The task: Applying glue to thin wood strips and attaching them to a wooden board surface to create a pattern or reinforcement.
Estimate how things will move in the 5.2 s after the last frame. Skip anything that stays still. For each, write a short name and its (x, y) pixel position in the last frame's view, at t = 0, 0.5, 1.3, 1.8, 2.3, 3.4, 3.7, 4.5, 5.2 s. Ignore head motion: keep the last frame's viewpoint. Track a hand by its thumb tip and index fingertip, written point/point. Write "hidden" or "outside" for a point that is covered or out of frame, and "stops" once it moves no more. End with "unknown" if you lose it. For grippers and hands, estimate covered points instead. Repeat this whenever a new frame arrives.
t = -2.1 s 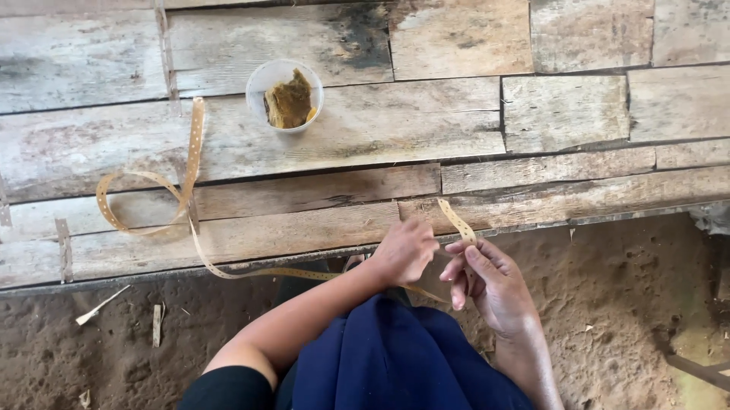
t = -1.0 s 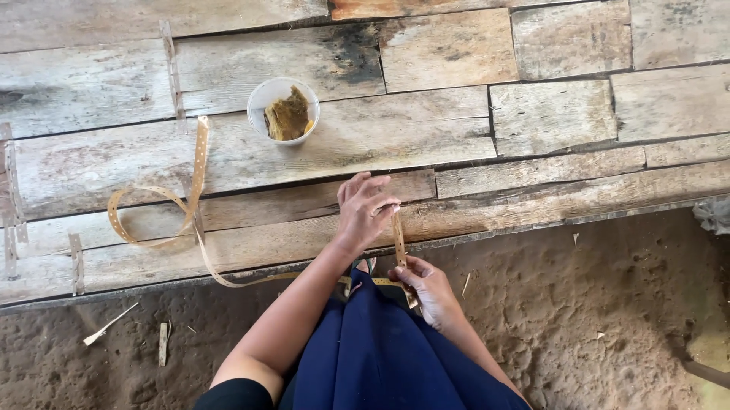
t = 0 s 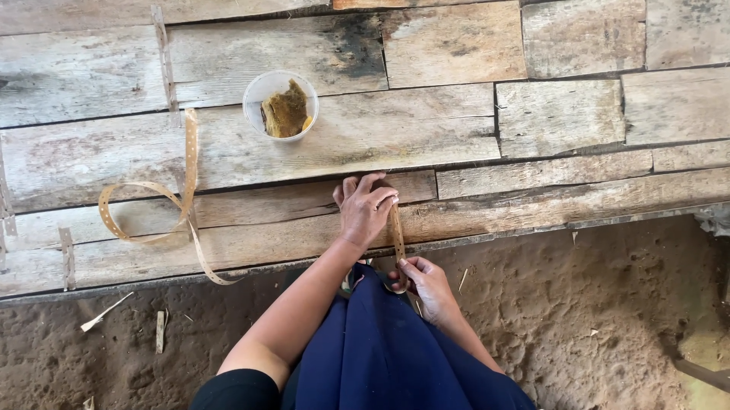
long perforated brown paper tape strip: (397, 233) (398, 234) (399, 230) (399, 240) (400, 245) (400, 245) (404, 246) (383, 237) (294, 91)
left hand: (397, 199)/(395, 195) (397, 199)/(395, 193) (389, 193)/(398, 192) (398, 209)/(397, 196) (402, 229)/(398, 196) (401, 240)/(397, 196) (399, 239)/(397, 196) (382, 259)/(401, 231) (252, 172)/(264, 187)
right hand: (400, 260)/(398, 265) (402, 259)/(399, 264) (402, 258)/(399, 264) (402, 257)/(398, 263) (402, 255)/(397, 261) (407, 251)/(406, 260) (413, 253)/(416, 260) (414, 209)/(406, 186) outside

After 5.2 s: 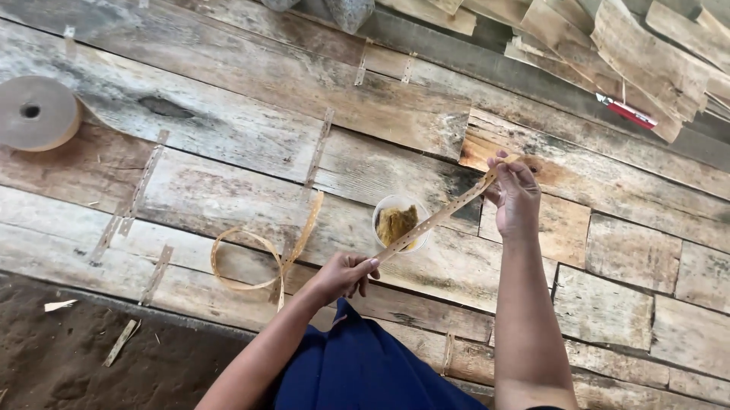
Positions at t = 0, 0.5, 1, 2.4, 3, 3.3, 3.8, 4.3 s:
long perforated brown paper tape strip: (437, 218) (413, 185) (400, 198) (478, 137) (457, 133) (452, 138) stops
left hand: (375, 263)/(379, 277) (377, 219)/(380, 234) (376, 221)/(379, 239) (464, 99)/(458, 99) (462, 94)/(460, 81) (460, 99)/(456, 93) (458, 96)/(453, 94) (456, 96)/(453, 87)
right hand: (505, 164)/(511, 170) (438, 196)/(449, 162) (392, 236)/(384, 209) (495, 161)/(489, 159) (457, 156)/(456, 153) (451, 155)/(462, 144) (445, 150)/(462, 142) (441, 154)/(461, 146)

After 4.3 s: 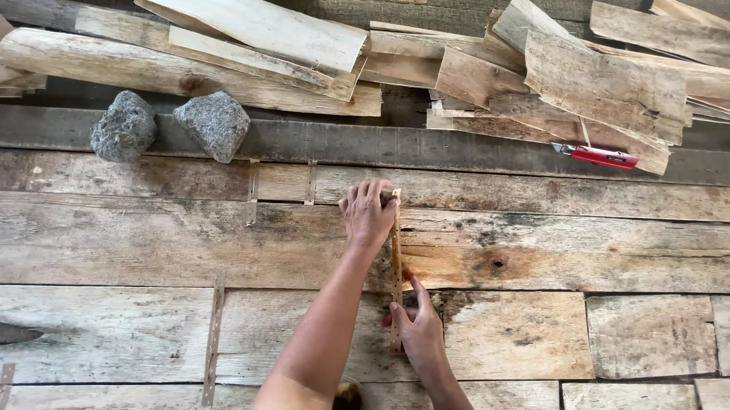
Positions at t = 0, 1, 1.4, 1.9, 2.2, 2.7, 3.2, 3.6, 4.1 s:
long perforated brown paper tape strip: (397, 271) (395, 279) (401, 288) (399, 292) (399, 296) (400, 306) (398, 332) (398, 338) (400, 347)
left hand: (396, 200)/(389, 190) (402, 222)/(401, 200) (405, 237)/(402, 201) (404, 241)/(409, 211) (406, 253)/(406, 218) (405, 269)/(407, 248) (407, 284)/(409, 250) (404, 297)/(408, 264) (402, 315)/(408, 264)
right hand: (391, 307)/(416, 276) (388, 309)/(418, 279) (400, 317)/(414, 294) (395, 319)/(423, 285) (397, 322)/(421, 287) (401, 323)/(419, 288) (399, 321)/(418, 289) (398, 322)/(419, 287) (399, 320)/(409, 310)

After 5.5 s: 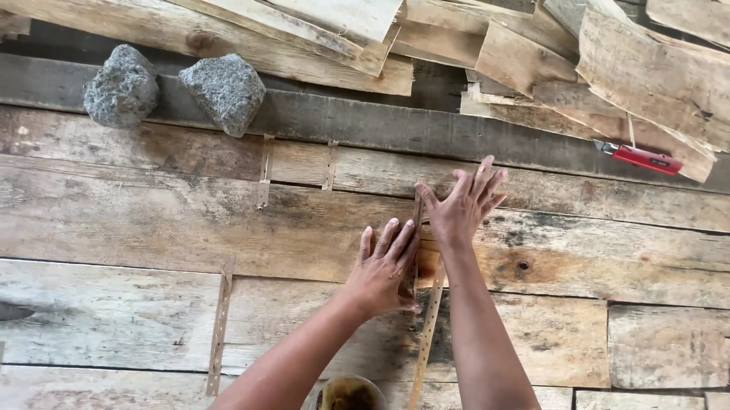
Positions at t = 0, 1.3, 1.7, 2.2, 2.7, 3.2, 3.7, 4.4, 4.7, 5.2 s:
long perforated brown paper tape strip: (429, 325) (395, 344) (409, 329) outside outside outside outside outside outside outside
left hand: (415, 309)/(415, 236) (403, 313)/(417, 239) (448, 255)/(445, 214) (523, 374)/(530, 330) outside outside outside outside outside (448, 351)/(444, 338)
right hand: (417, 181)/(454, 172) (411, 297)/(434, 239) (532, 349)/(550, 327) outside outside (449, 381)/(461, 348) outside outside outside outside

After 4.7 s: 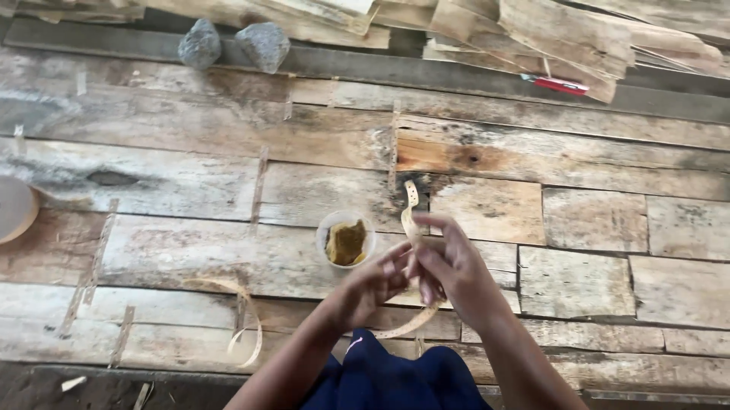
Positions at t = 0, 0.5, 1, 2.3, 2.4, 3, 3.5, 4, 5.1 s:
long perforated brown paper tape strip: (412, 228) (441, 233) (429, 222) (430, 240) (431, 241) (431, 248) (431, 252) (432, 264) (271, 301)
left hand: (394, 269)/(413, 248) (433, 188)/(432, 185) (427, 172)/(426, 169) (433, 199)/(433, 179) (434, 201)/(433, 180) (436, 217)/(438, 201) (438, 234)/(441, 211) (438, 258)/(436, 219) (444, 248)/(442, 220)
right hand: (418, 246)/(410, 217) (448, 280)/(445, 288) (434, 265)/(430, 269) (435, 259)/(432, 270) (436, 260)/(432, 269) (436, 260)/(432, 270) (436, 259)/(432, 269) (435, 260)/(432, 271) (434, 193)/(460, 181)

